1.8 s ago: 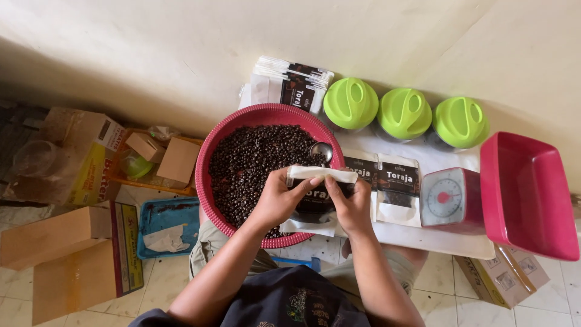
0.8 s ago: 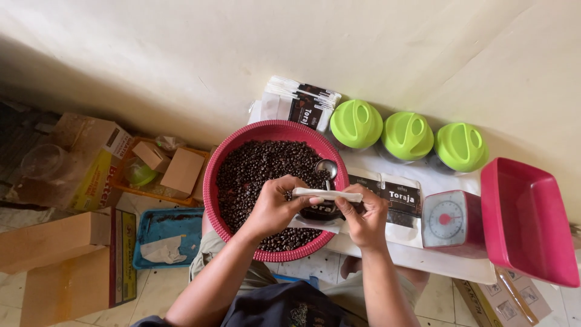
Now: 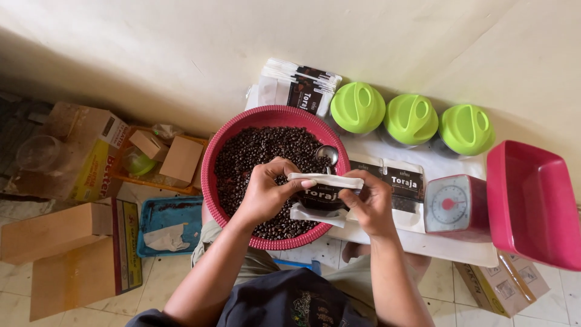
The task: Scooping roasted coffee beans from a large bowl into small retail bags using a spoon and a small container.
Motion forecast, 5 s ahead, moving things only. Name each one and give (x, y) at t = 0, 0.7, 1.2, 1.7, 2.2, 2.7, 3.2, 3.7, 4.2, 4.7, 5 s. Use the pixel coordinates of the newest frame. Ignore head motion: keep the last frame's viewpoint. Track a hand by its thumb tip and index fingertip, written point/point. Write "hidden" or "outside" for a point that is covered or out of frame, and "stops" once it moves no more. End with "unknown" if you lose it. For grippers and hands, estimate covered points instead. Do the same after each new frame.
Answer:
black and white Toraja coffee pouch: (321, 197) (315, 192) (328, 191) (318, 186) (323, 184) (329, 189) (335, 191) (334, 192) (336, 191) (332, 194) (328, 194)
left hand: (312, 185)/(299, 187) (315, 182)/(306, 186) (318, 175)/(308, 179) (320, 176)/(306, 178) (311, 173)/(300, 177) (336, 183)/(324, 184) (323, 182)/(309, 183) (338, 187)/(332, 186) (327, 185)/(313, 184) (344, 195)/(333, 193) (335, 191)/(320, 192)
right hand: (340, 192)/(341, 186) (337, 177)/(338, 184) (344, 180)/(344, 185) (327, 177)/(332, 182) (352, 170)/(354, 176) (331, 179)/(336, 183) (357, 178)/(361, 186) (333, 179)/(335, 185) (357, 181)/(360, 186) (339, 185)/(336, 190) (331, 187)/(329, 190)

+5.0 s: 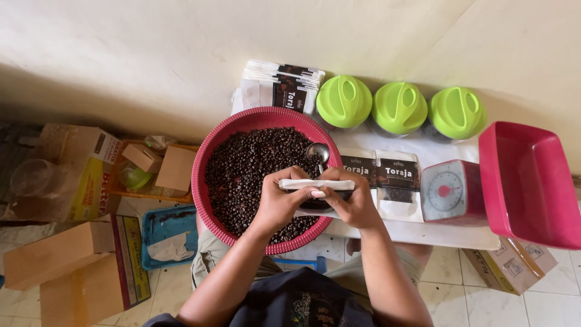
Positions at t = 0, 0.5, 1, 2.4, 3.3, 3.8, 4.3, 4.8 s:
black and white Toraja coffee pouch: (315, 195) (314, 195) (326, 196) (323, 197) (313, 195) (317, 202) (282, 189) (302, 195)
left hand: (322, 192)/(307, 194) (312, 193)/(300, 190) (304, 186)/(294, 184) (313, 192)/(307, 191) (308, 189)/(300, 190) (320, 200)/(316, 199) (280, 181)/(276, 184) (303, 186)/(299, 189)
right hand: (317, 189)/(317, 192) (324, 183)/(330, 187) (353, 178)/(352, 188) (347, 186)/(355, 189) (330, 192)/(334, 195) (316, 198)/(320, 201) (355, 186)/(360, 189) (325, 189)/(327, 191)

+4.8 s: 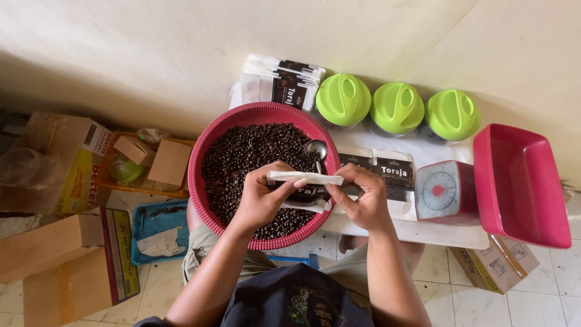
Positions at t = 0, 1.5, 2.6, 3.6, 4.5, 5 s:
black and white Toraja coffee pouch: (303, 190) (320, 196) (312, 188) (308, 231) (296, 223) (317, 206)
left hand: (305, 181)/(301, 184) (305, 193)/(299, 191) (295, 177)/(296, 175) (281, 181)/(285, 181) (275, 181)/(273, 181) (282, 188)/(291, 182)
right hand: (327, 185)/(329, 187) (339, 188)/(343, 192) (349, 180)/(347, 171) (343, 187)/(337, 191) (338, 199)/(337, 199) (346, 190)/(341, 185)

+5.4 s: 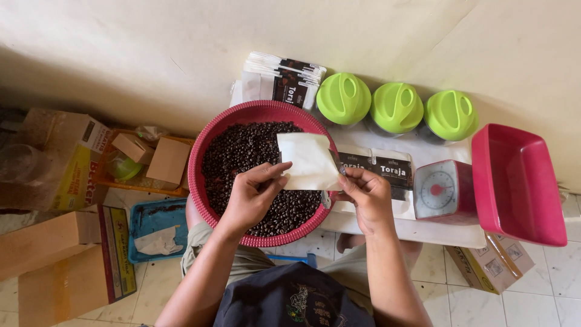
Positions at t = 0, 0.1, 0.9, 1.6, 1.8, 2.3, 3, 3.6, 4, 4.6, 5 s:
black and white Toraja coffee pouch: (308, 163) (307, 156) (307, 204) (310, 190) (313, 190) (312, 193) (315, 185) (316, 177) (316, 168) (320, 171) (325, 170)
left hand: (284, 178)/(291, 163) (284, 179)/(290, 164) (285, 175)/(285, 176) (307, 186)/(299, 185) (313, 189)/(306, 185) (318, 195)/(310, 190) (315, 187)/(304, 194) (310, 189)/(300, 191) (320, 190)/(313, 184) (324, 191)/(315, 185) (329, 197)/(320, 188)
right hand: (341, 177)/(345, 169) (342, 177)/(351, 165) (339, 179)/(336, 182) (334, 183)/(330, 183) (312, 185)/(316, 195) (313, 182)/(316, 190) (320, 188)/(326, 205) (313, 181)/(318, 195) (307, 186)/(314, 185) (308, 196)/(312, 187) (315, 190)/(318, 191)

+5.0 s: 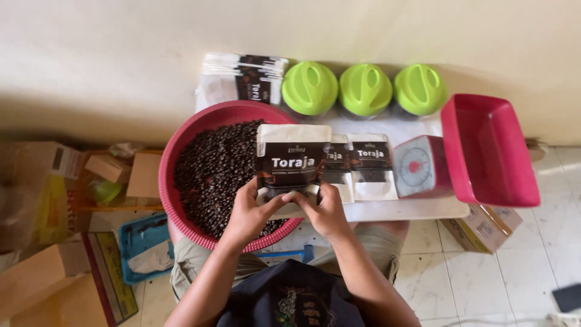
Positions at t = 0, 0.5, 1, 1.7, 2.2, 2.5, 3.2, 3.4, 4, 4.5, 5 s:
black and white Toraja coffee pouch: (291, 169) (349, 161) (375, 168) (376, 165) (376, 165) (376, 165) (375, 168) (374, 168) (370, 171) stops
metal spoon: (295, 159) (295, 159) (295, 159) (295, 159) (295, 159) (295, 159) (295, 159) (295, 159) (293, 164) (283, 162) (277, 161)
left hand: (300, 196)/(290, 188) (297, 179)/(282, 159) (270, 182)/(260, 168) (250, 184)/(246, 173) (249, 184)/(245, 174) (250, 182)/(246, 172) (248, 183)/(244, 173) (242, 184)/(238, 175) (248, 196)/(234, 173) (261, 176)/(248, 151) (248, 155)/(237, 135)
right hand: (285, 191)/(289, 191) (347, 185)/(371, 185) (359, 192)/(366, 177) (354, 188)/(359, 167) (336, 183)/(338, 168) (355, 174)/(356, 156) (355, 181)/(356, 157) (354, 181)/(357, 157) (304, 189)/(312, 182) (297, 165)/(299, 161) (300, 161)/(302, 161)

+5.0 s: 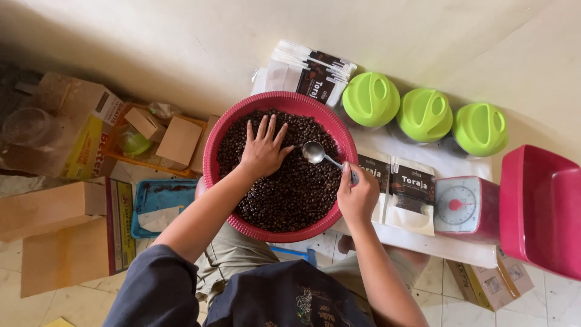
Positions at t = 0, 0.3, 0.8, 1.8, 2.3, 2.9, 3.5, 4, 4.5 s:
metal spoon: (330, 161) (337, 160) (324, 176) (338, 206) (348, 180) (344, 164) (307, 175) (321, 172) (328, 172)
left hand: (294, 147)/(287, 125) (291, 154)/(285, 130) (279, 182)/(273, 155) (298, 203)/(291, 172) (313, 211)/(306, 178) (296, 185)/(288, 157) (279, 162)/(271, 146) (266, 162)/(268, 145) (271, 164)/(272, 148)
right hand: (346, 167)/(347, 167) (352, 163)/(352, 165) (341, 176)/(339, 176) (355, 206)/(354, 205) (367, 178)/(366, 179) (360, 172)/(359, 169) (323, 171)/(317, 176) (346, 170)/(339, 175) (357, 169)/(349, 175)

